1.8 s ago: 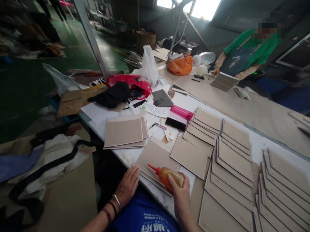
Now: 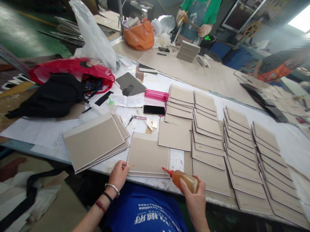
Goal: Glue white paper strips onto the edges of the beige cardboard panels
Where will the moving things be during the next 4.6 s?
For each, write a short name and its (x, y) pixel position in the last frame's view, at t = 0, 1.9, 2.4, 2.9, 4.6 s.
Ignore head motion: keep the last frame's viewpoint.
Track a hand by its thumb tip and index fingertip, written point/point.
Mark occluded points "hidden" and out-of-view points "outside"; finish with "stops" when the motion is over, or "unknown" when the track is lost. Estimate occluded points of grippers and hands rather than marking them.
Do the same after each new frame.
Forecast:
glue bottle with red nozzle: (184, 181) (192, 153) (192, 153) (191, 154) (176, 162)
beige cardboard panel: (148, 155) (148, 155) (148, 155) (148, 155) (118, 149)
left hand: (127, 165)/(126, 166) (154, 150)/(162, 146) (155, 150)/(162, 146) (157, 150)/(162, 146) (85, 165)/(86, 165)
right hand: (182, 180)/(194, 176) (192, 152)/(200, 150) unknown

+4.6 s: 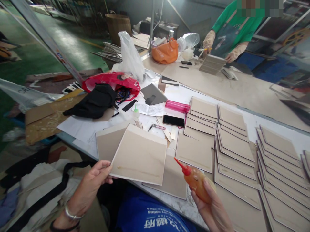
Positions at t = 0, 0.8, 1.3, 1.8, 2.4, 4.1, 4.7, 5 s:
glue bottle with red nozzle: (198, 184) (180, 188) (171, 190) (185, 203) (212, 224) (239, 172) stops
beige cardboard panel: (140, 156) (104, 134) stops
left hand: (114, 166)/(113, 166) (124, 175)/(124, 177) (144, 180)/(144, 179) (144, 179)/(143, 179) (145, 180)/(143, 180) (190, 128)/(186, 127) (191, 121)/(188, 122) (189, 122)/(185, 122)
right hand: (203, 180)/(198, 173) (182, 187)/(188, 182) (172, 189)/(180, 184) (185, 202)/(195, 198) (211, 221)/(224, 223) (247, 170)/(241, 168) (248, 173)/(242, 172) (246, 172)/(242, 171)

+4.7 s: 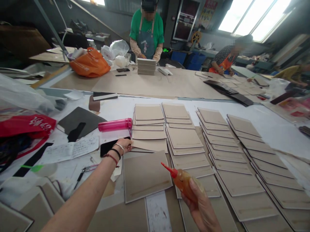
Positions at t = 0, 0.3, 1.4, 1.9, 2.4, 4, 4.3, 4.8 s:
glue bottle with red nozzle: (186, 184) (186, 184) (186, 183) (180, 188) (164, 191) (152, 185) (157, 187) (160, 193)
beige cardboard panel: (150, 146) (149, 147) (149, 142) (151, 156) (151, 156) hidden hidden hidden
left hand: (133, 138)/(133, 140) (133, 139)/(131, 140) (133, 134)/(133, 135) (134, 162)/(133, 164) (133, 161)/(132, 162) unknown
right hand: (191, 181)/(190, 177) (190, 181)/(189, 177) (190, 181)/(188, 177) (182, 185)/(184, 181) (165, 187)/(172, 182) (153, 179)/(162, 177) (156, 182)/(165, 179) (161, 186)/(163, 182)

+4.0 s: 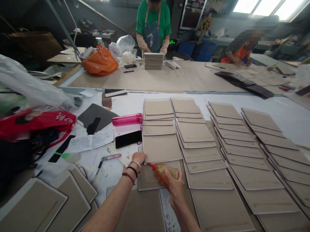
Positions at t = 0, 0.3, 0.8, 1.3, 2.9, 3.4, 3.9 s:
glue bottle with red nozzle: (165, 174) (170, 176) (172, 181) (174, 181) (177, 186) (185, 189) (207, 187)
right hand: (166, 169)/(173, 168) (169, 171)/(176, 170) (174, 175)/(175, 172) (175, 175)/(175, 173) (180, 184)/(178, 179) (189, 186)/(185, 181) (211, 186)/(207, 180)

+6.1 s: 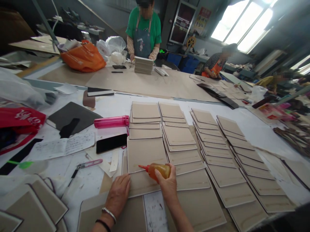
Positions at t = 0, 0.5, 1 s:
glue bottle with red nozzle: hidden (155, 142) (154, 135)

